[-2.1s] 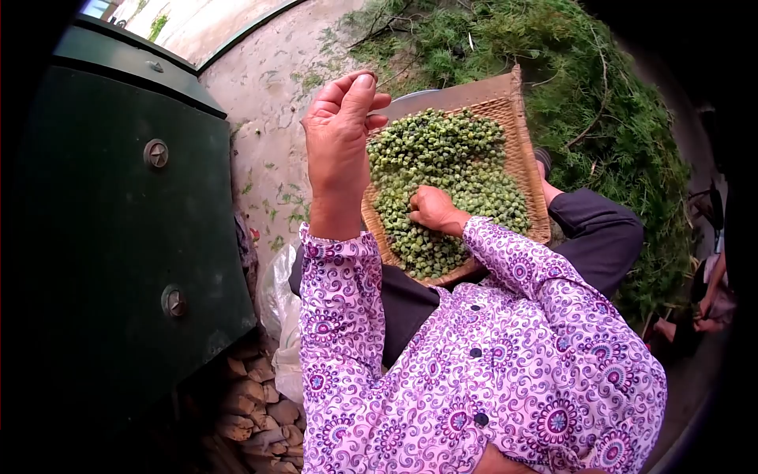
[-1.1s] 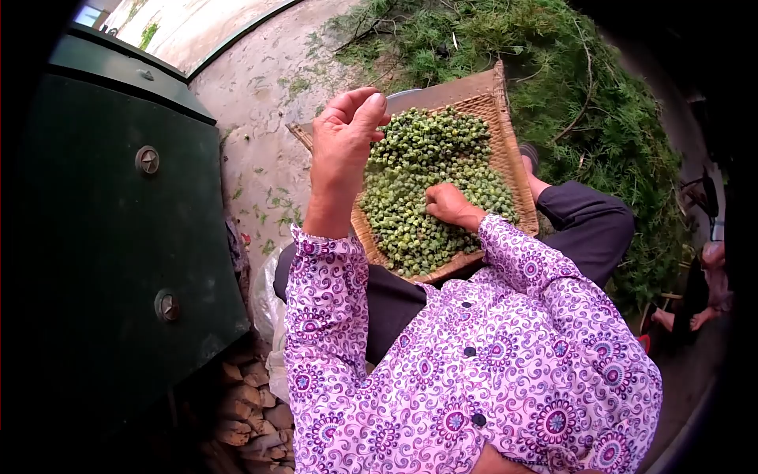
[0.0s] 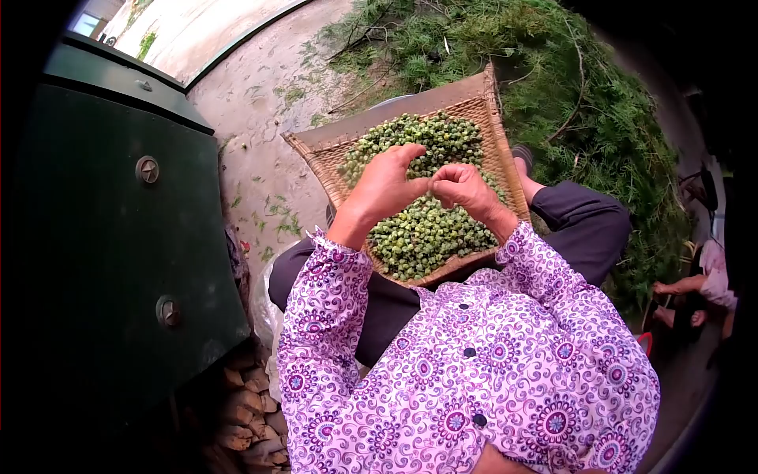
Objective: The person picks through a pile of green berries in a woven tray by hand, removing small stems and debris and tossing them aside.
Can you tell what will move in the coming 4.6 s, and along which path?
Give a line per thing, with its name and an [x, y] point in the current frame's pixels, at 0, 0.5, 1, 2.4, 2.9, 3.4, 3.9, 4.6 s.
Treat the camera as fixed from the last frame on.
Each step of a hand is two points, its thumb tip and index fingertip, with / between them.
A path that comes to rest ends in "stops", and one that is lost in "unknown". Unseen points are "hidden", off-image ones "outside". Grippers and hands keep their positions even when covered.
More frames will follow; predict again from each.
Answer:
green berry with stem: [430, 184] [445, 179] hidden hidden hidden hidden hidden hidden
left hand: [426, 182]/[419, 149] [443, 184]/[445, 175] [423, 192]/[428, 176] [450, 201]/[448, 195] [446, 211]/[448, 202] [449, 203]/[449, 197] [428, 197]/[427, 193] [418, 195]/[413, 185]
right hand: [435, 185]/[435, 191] [449, 179]/[445, 180] [539, 136]/[542, 131] [454, 191]/[454, 187] [490, 172]/[487, 169] [466, 195]/[463, 200] [536, 165]/[539, 162] [440, 218]/[440, 216]

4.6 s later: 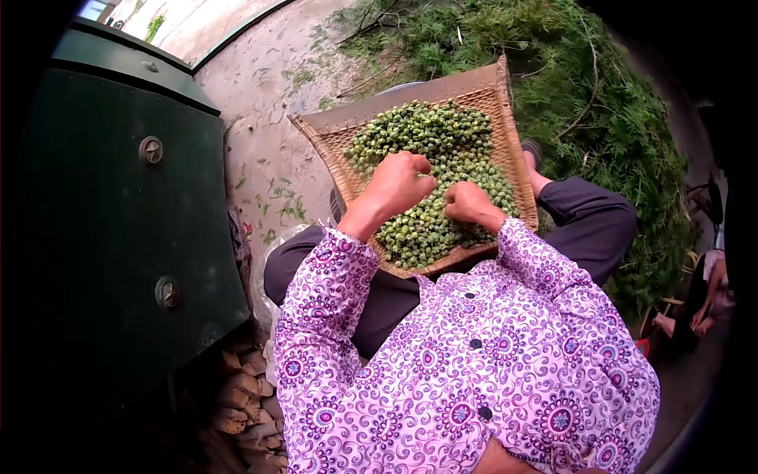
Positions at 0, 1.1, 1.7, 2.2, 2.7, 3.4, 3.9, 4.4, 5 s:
left hand: [432, 181]/[427, 171] [443, 205]/[447, 190] [419, 169]/[418, 163] [411, 173]/[410, 164] [413, 174]/[412, 165] [407, 173]/[405, 163] [413, 177]/[410, 167] [415, 179]/[411, 169] [445, 196]/[445, 188]
right hand: [450, 208]/[451, 206] [451, 200]/[455, 203] [434, 203]/[436, 197] [417, 212]/[419, 212] [411, 227]/[410, 229] [415, 230]/[416, 228] [407, 232]/[407, 233] [405, 228]/[405, 227] [449, 197]/[446, 201]

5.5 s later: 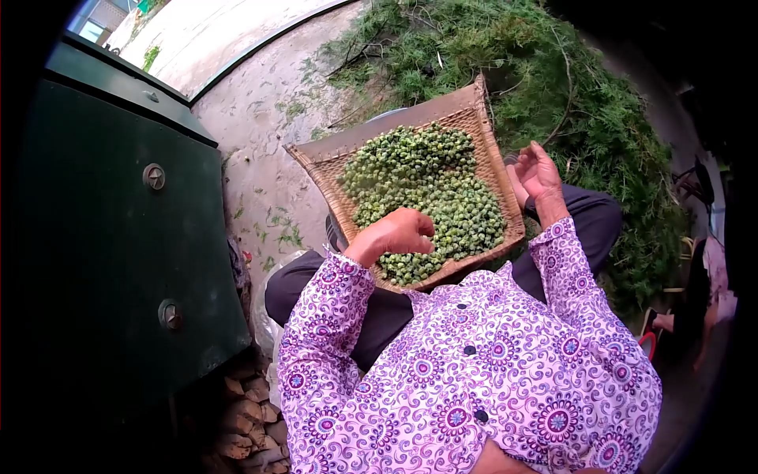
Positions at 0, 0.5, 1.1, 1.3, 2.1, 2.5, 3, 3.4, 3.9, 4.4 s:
left hand: [429, 246]/[431, 233] [352, 143]/[361, 138] [369, 147]/[375, 144] [373, 150]/[379, 146] [383, 150]/[388, 149] [372, 152]/[377, 150] [409, 174]/[405, 170] [436, 193]/[435, 191] [374, 163]/[374, 155] [372, 153]/[374, 147]
right hand: [533, 142]/[529, 144] [431, 176]/[431, 165] [433, 172]/[435, 172] [422, 168]/[426, 168] [519, 126]/[515, 131] [420, 182]/[427, 179] [441, 185]/[441, 186] [442, 177]/[441, 180] [427, 174]/[430, 160] [397, 216]/[388, 193]

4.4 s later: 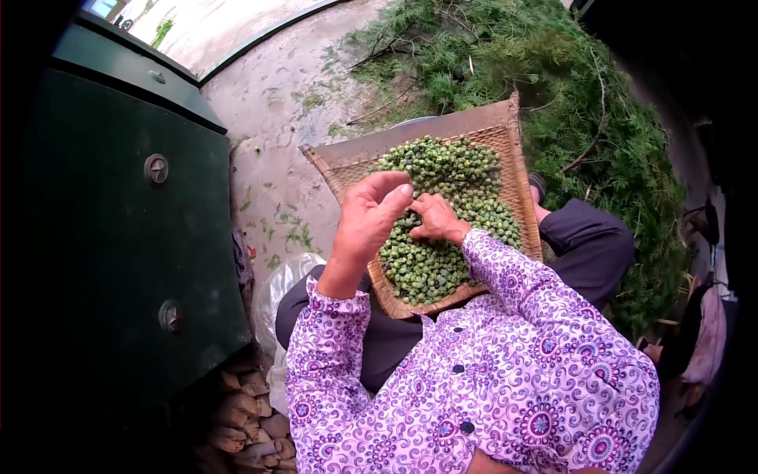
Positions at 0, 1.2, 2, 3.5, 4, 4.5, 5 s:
left hand: [407, 188]/[409, 178] [399, 186]/[402, 179] [401, 183]/[404, 176] [452, 225]/[455, 221] [440, 252]/[438, 239] [444, 242]/[439, 225] [451, 243]/[451, 241]
right hand: [415, 233]/[408, 207] [422, 210]/[421, 210] [419, 211]/[419, 211] [464, 227]/[463, 227] [490, 225]/[491, 222] [461, 241]/[459, 241] [463, 234]/[459, 231]

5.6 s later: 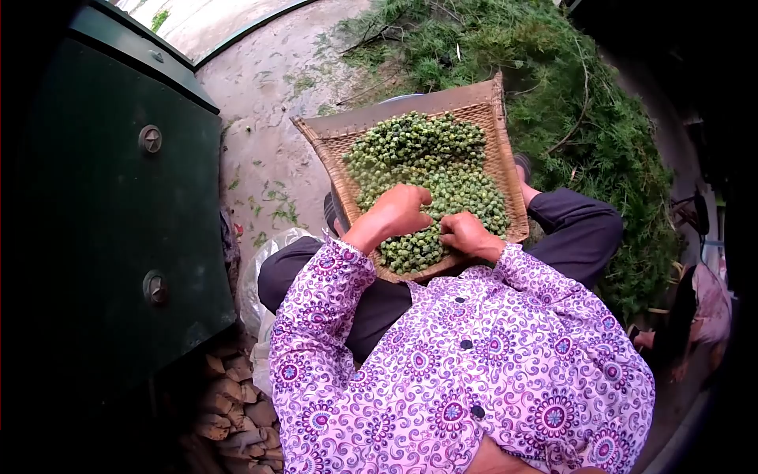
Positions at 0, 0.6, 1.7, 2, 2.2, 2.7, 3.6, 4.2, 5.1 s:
left hand: [425, 219]/[426, 202] [431, 219]/[425, 202] [458, 212]/[456, 207] [451, 207]/[447, 204] [435, 240]/[442, 223] [441, 188]/[434, 182] [454, 181]/[452, 181] [427, 190]/[423, 184] [405, 153]/[405, 150]
right hand: [445, 237]/[448, 230] [440, 229]/[436, 232] [454, 192]/[455, 191] [470, 180]/[470, 180] [547, 139]/[547, 133] [484, 184]/[482, 176] [457, 182]/[456, 186] [500, 165]/[499, 154] [424, 176]/[425, 176]

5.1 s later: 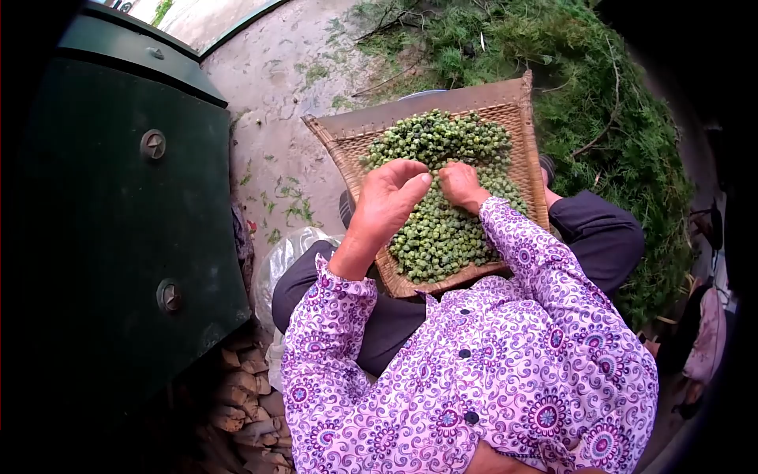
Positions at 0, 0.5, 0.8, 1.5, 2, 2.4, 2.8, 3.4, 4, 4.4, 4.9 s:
small green berry sprig: hidden [470, 198] [469, 212] [459, 225] [464, 225] [464, 226] [489, 210] hidden hidden hidden hidden
left hand: [428, 176]/[427, 171] [451, 202]/[447, 187] [471, 215]/[465, 189] [461, 216]/[458, 194] [460, 225]/[463, 204] [459, 230]/[463, 214] [443, 240]/[454, 224] [449, 186]/[443, 165] [439, 181]/[432, 166] [462, 213]/[452, 193] [466, 212]/[467, 202]
right hand: [445, 181]/[446, 181] [471, 199]/[475, 206] [474, 210]/[477, 218] [466, 231]/[465, 224] [469, 232]/[473, 232] [473, 227]/[471, 224] [494, 207]/[493, 210] [493, 188]/[494, 182] [464, 186]/[460, 187] [478, 197]/[477, 190] [480, 209]/[477, 201]

